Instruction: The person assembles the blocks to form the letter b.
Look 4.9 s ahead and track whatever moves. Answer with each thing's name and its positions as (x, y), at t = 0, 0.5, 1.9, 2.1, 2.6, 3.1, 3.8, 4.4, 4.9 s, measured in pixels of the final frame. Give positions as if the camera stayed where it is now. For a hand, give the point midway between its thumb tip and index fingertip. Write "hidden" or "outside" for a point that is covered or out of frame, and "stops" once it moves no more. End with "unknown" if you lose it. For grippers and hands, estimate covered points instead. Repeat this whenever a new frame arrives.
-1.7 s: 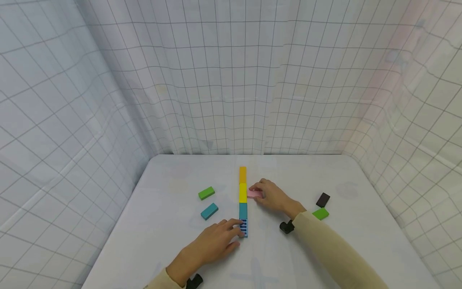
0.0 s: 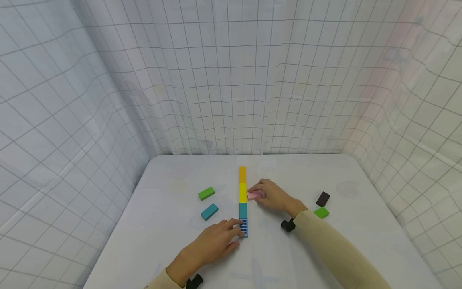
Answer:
black block: (323, 199) (323, 199) (323, 199) (322, 200) (320, 199) (318, 198) (313, 196) (304, 197) (294, 197)
left hand: (234, 242) (234, 242) (234, 242) (234, 242) (234, 242) (234, 241) (233, 239) (235, 232) (235, 230)
right hand: (245, 196) (245, 195) (309, 196) (315, 198) (311, 199) (308, 199) (303, 196) (295, 197) (286, 197)

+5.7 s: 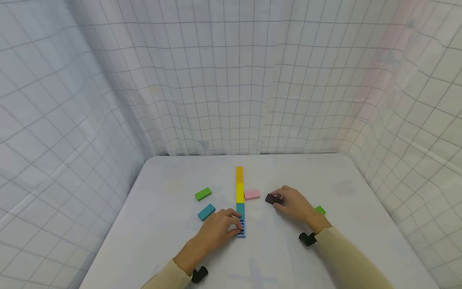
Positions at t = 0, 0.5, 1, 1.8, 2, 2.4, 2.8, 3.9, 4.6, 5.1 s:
right hand: (265, 200) (261, 199) (261, 198) (260, 198) (260, 198) (260, 198) (261, 199) (288, 206) (302, 213) (305, 213)

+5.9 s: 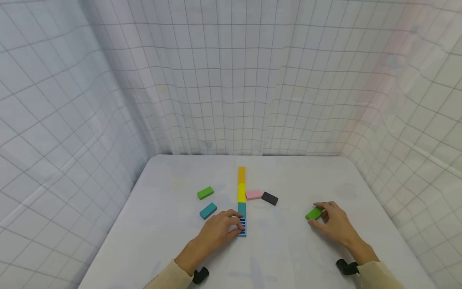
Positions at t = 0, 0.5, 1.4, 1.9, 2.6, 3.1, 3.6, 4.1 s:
green block: (314, 214) (304, 215) (282, 217) (279, 215) stops
right hand: (304, 214) (295, 215) (273, 216) (271, 216) (272, 214) stops

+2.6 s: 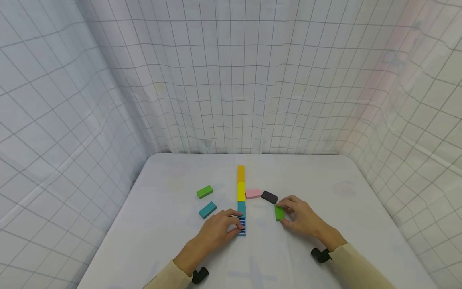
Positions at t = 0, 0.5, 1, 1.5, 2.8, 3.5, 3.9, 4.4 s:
right hand: (272, 213) (272, 213) (272, 213) (272, 210) (238, 191) (218, 196) (208, 202) (205, 208)

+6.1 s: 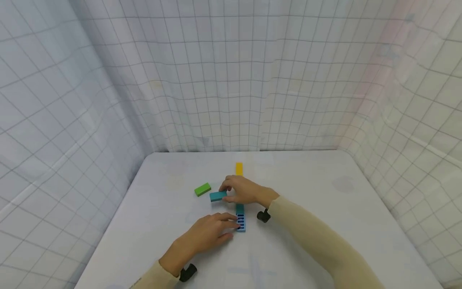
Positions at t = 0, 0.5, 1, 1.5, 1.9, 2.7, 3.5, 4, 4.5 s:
teal block: (218, 196) (228, 197) (240, 199) (250, 207) (255, 212) (256, 222) (255, 227) stops
right hand: (215, 196) (224, 198) (236, 201) (246, 209) (251, 214) (252, 223) (251, 228) stops

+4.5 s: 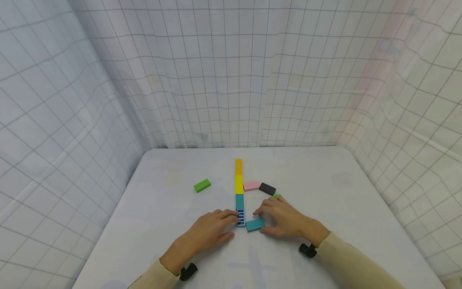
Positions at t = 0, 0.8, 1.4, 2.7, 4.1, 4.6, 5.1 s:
right hand: (250, 223) (266, 207) (265, 205) (215, 185) (197, 188) stops

